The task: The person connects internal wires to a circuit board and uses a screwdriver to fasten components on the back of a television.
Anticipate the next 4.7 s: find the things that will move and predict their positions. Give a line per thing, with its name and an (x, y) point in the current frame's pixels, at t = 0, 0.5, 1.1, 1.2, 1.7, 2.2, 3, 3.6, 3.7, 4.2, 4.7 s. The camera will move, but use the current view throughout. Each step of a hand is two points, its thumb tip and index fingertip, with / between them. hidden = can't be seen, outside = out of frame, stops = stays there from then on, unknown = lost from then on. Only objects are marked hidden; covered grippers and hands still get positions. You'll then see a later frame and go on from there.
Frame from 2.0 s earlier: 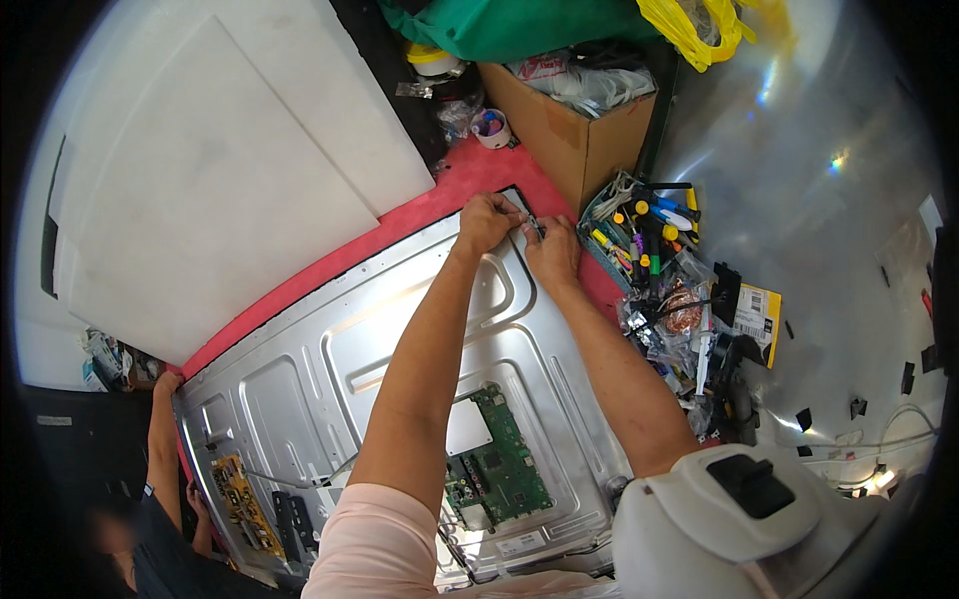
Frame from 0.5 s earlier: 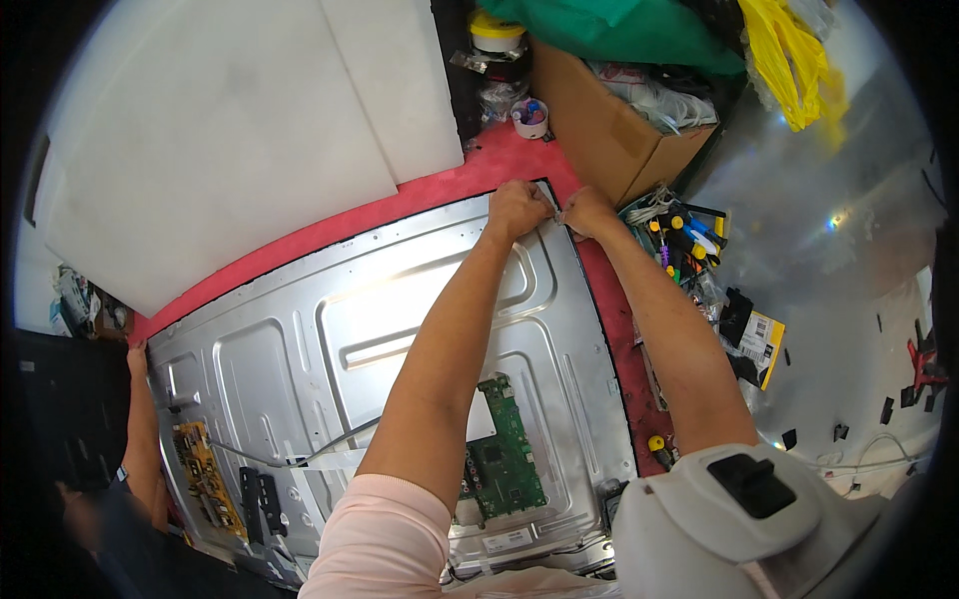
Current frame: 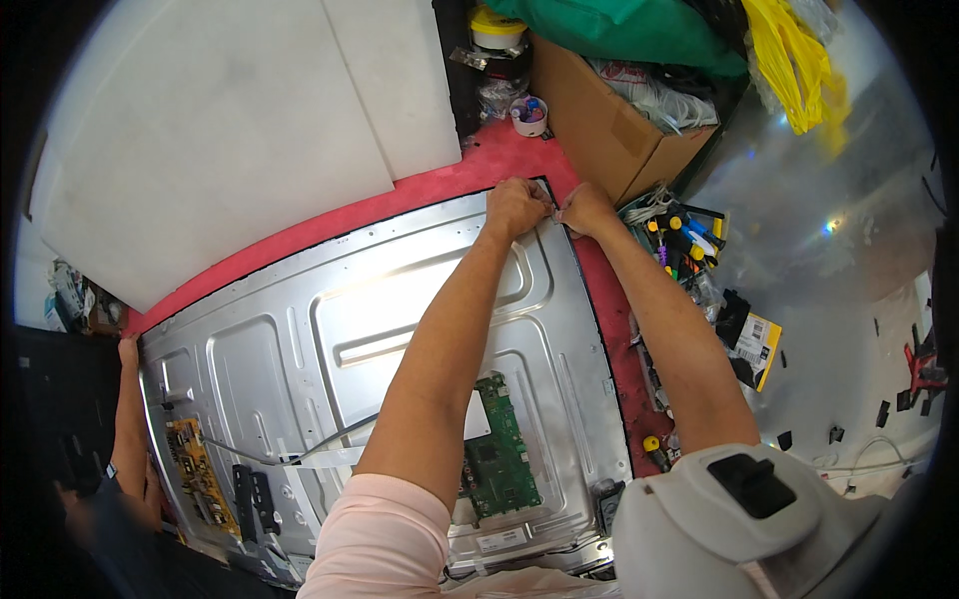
left hand: (547, 208)/(543, 205) (549, 210)/(544, 206) (550, 209)/(551, 206) (549, 209)/(549, 205) (545, 210)/(540, 188) (549, 214)/(526, 176) (549, 213)/(527, 175) (548, 211)/(537, 178) (545, 214)/(550, 195) (539, 212)/(541, 200) (535, 225)/(529, 207)
right hand: (560, 217)/(567, 219) (559, 218)/(568, 220) (565, 217)/(570, 215) (563, 218)/(568, 215) (556, 216)/(559, 215) (559, 218)/(567, 216) (563, 234)/(565, 219) (551, 238)/(563, 224) (545, 238)/(561, 226) stops

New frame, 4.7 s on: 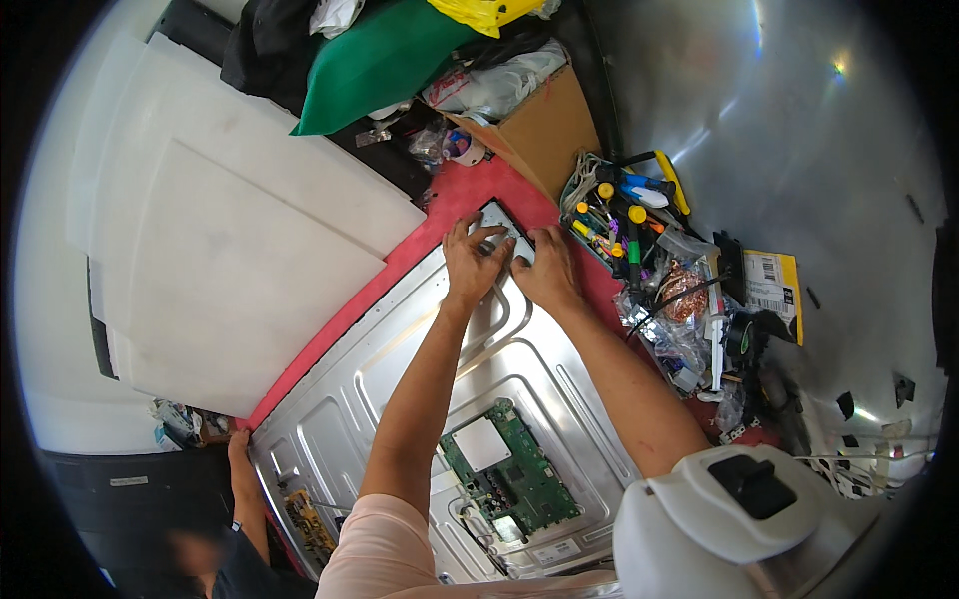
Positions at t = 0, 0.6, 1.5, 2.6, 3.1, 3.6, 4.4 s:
left hand: (511, 245)/(500, 230) (512, 242)/(504, 229) (509, 228)/(497, 221) (512, 220)/(482, 212) (516, 231)/(479, 216) (510, 234)/(477, 218) (505, 226)/(477, 219)
right hand: (519, 258)/(533, 233) (522, 255)/(530, 235) (530, 231)/(531, 224) (528, 231)/(539, 224) (524, 252)/(538, 227) (519, 250)/(532, 234) (516, 254)/(527, 223)

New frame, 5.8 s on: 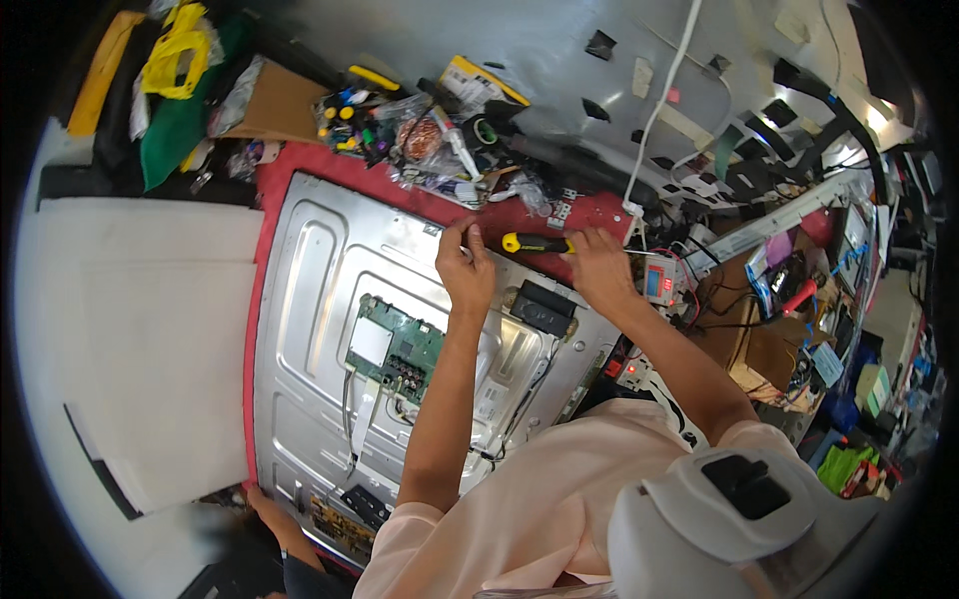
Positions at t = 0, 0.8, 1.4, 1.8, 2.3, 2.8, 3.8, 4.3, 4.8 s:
yellow and black screwdriver: (542, 244) (672, 244) (699, 242) (705, 249) (699, 253) (717, 239) (648, 240) (588, 261) (595, 261)
left hand: (478, 232)/(474, 224) (531, 255)/(528, 246) (560, 236)/(575, 235) (548, 256)/(560, 263) (540, 289)/(553, 297) (549, 289)/(566, 300) (549, 305)/(544, 255) (547, 302)/(546, 258) (553, 301)/(556, 267)
right hand: (567, 262)/(571, 240) (640, 246)/(643, 234) (667, 247)/(663, 229) (674, 256)/(667, 236) (670, 267)/(662, 247) (634, 273)/(621, 270) (599, 269)/(593, 268) (571, 288)/(568, 277) (564, 293)/(566, 279)

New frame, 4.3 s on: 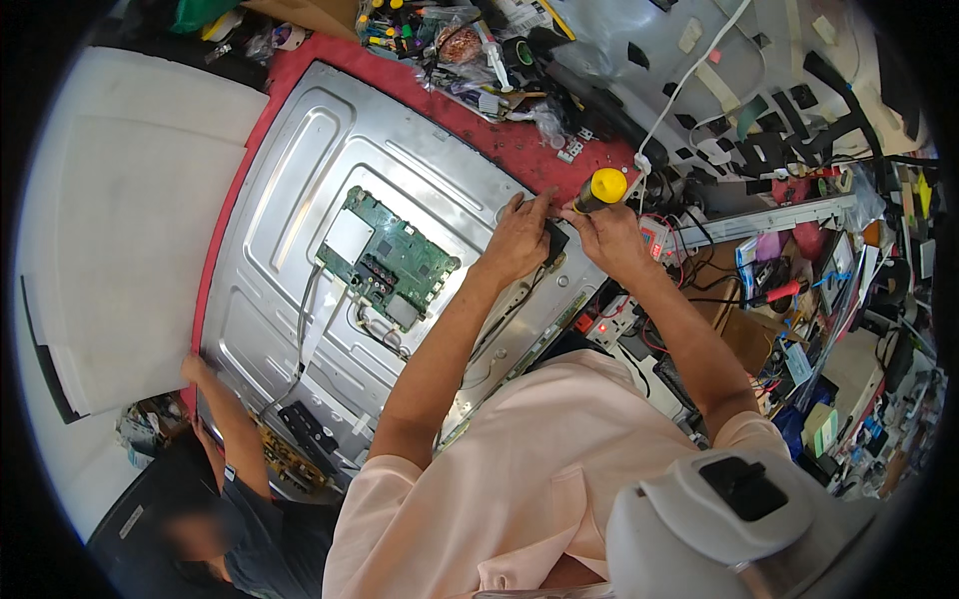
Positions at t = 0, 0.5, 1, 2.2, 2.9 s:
yellow and black screwdriver: (596, 193) (603, 195) (612, 194) (581, 251) (579, 258)
left hand: (540, 232)/(550, 189) (547, 233)/(557, 200) (542, 229)/(557, 202) (555, 246)/(560, 220) (553, 240)/(556, 211)
right hand: (574, 215)/(572, 205) (566, 218)/(570, 206) (570, 216)/(576, 207) (572, 252)/(561, 224) (566, 255)/(560, 228)

